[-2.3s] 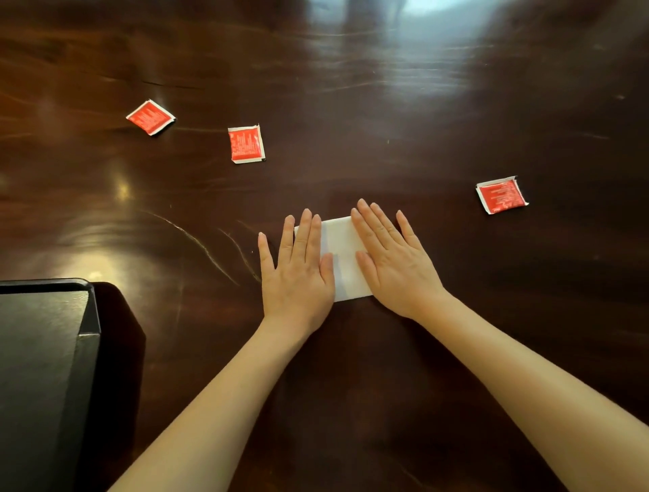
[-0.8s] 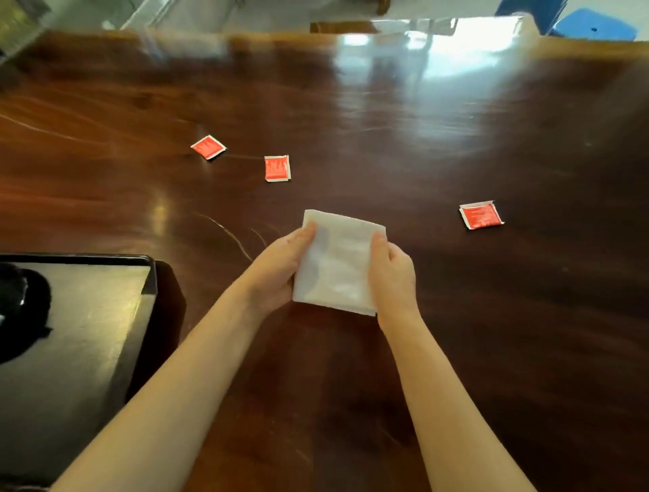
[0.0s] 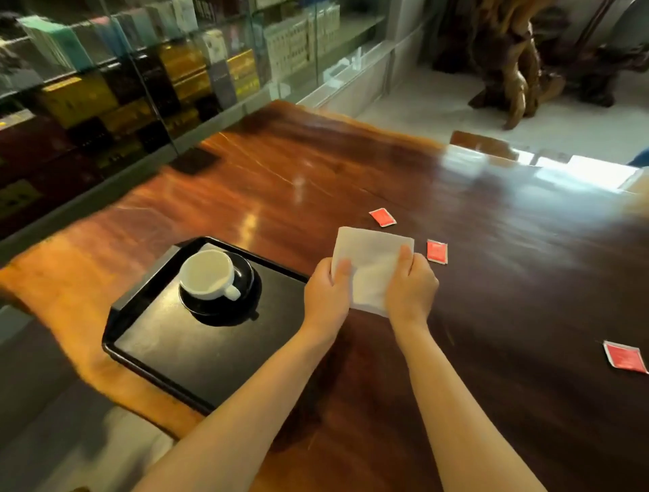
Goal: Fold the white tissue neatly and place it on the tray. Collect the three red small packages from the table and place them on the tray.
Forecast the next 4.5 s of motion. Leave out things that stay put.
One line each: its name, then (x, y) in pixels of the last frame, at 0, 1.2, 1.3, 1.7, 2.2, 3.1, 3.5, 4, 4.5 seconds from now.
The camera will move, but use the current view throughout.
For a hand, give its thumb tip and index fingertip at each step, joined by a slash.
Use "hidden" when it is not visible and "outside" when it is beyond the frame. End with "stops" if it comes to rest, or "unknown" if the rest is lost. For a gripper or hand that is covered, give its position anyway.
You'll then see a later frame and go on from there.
white folded tissue: (371, 270) (282, 312) (281, 311) (282, 313) stops
small red packet: (626, 357) (626, 357) (626, 357) (626, 357) (626, 357) (622, 356) (603, 350) (528, 311) (397, 257)
left hand: (344, 255)/(351, 269) (259, 326)/(255, 309) (259, 327)/(257, 310) (258, 323)/(259, 311) (291, 303)/(304, 290) (562, 341)/(555, 315) (553, 340)/(547, 313) (532, 306)/(532, 301) (396, 252)/(398, 251)
right hand: (414, 242)/(396, 261) (279, 323)/(305, 309) (278, 324)/(303, 310) (280, 325)/(307, 310) (310, 322)/(326, 310) (631, 375)/(646, 351) (622, 366)/(621, 357) (539, 311)/(543, 308) (428, 252)/(448, 247)

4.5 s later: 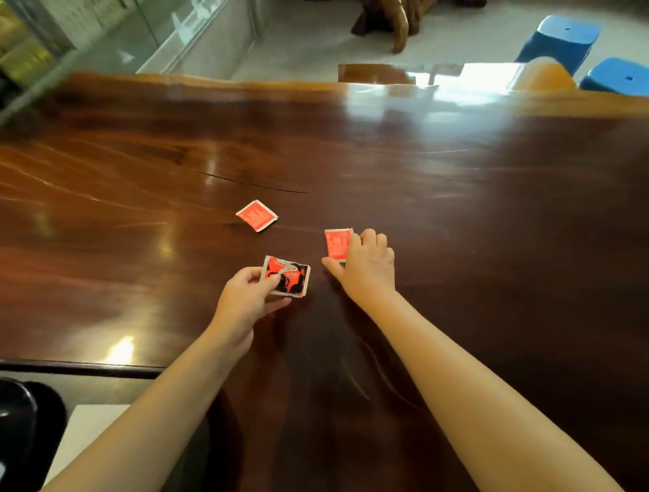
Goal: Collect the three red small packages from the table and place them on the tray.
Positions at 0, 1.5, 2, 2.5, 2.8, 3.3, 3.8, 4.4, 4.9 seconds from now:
small red packet: (286, 276) hidden hidden (189, 272) hidden hidden hidden hidden hidden
small red packet: (340, 244) (237, 268) (220, 268) (221, 267) hidden hidden hidden hidden hidden
small red packet: (257, 215) (257, 215) (248, 216) (223, 262) (209, 297) (14, 452) outside outside outside
left hand: (277, 275)/(279, 273) (212, 260)/(221, 256) (193, 262)/(201, 258) (199, 269)/(211, 258) (173, 292)/(206, 293) outside/(15, 420) outside outside outside
right hand: (328, 253)/(354, 234) (254, 237)/(253, 227) (250, 220)/(255, 216) (221, 249)/(219, 235) (205, 285)/(203, 259) outside/(34, 375) outside outside outside

